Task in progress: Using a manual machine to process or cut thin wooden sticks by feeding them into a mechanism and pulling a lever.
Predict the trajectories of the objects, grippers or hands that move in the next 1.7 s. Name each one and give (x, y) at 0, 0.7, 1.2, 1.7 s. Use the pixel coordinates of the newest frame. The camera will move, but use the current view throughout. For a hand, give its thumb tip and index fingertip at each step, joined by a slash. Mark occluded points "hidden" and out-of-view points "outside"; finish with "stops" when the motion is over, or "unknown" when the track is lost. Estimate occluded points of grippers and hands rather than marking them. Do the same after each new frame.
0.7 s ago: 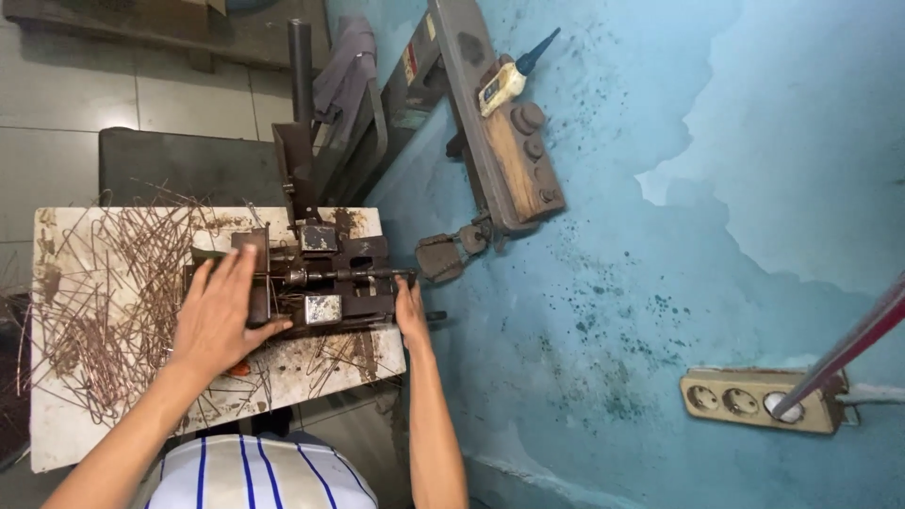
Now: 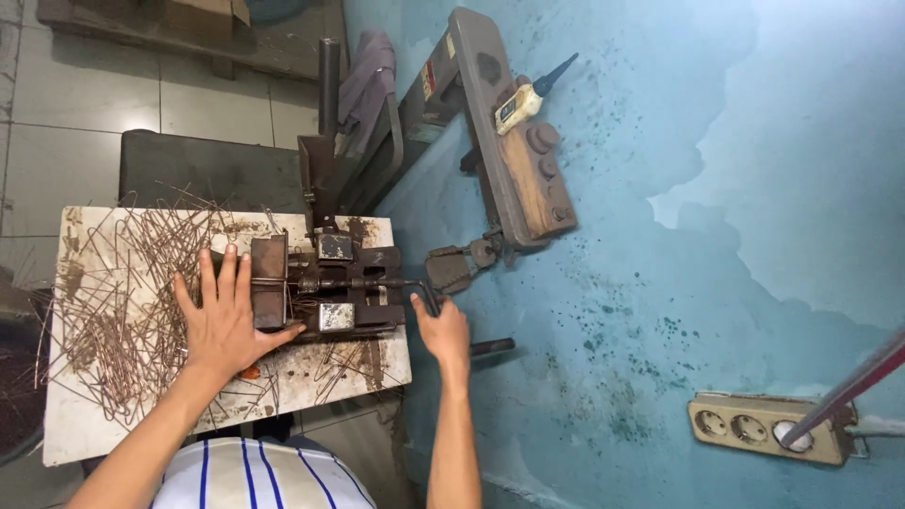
dark metal machine handle with shaft: (427, 297) (413, 293) (425, 289) (411, 284)
left hand: (301, 331)/(248, 258) (298, 334)/(273, 262) (297, 333)/(217, 262) (300, 330)/(235, 257)
right hand: (412, 299)/(430, 307) (394, 283)/(420, 295) (421, 274)/(411, 293) (399, 267)/(417, 276)

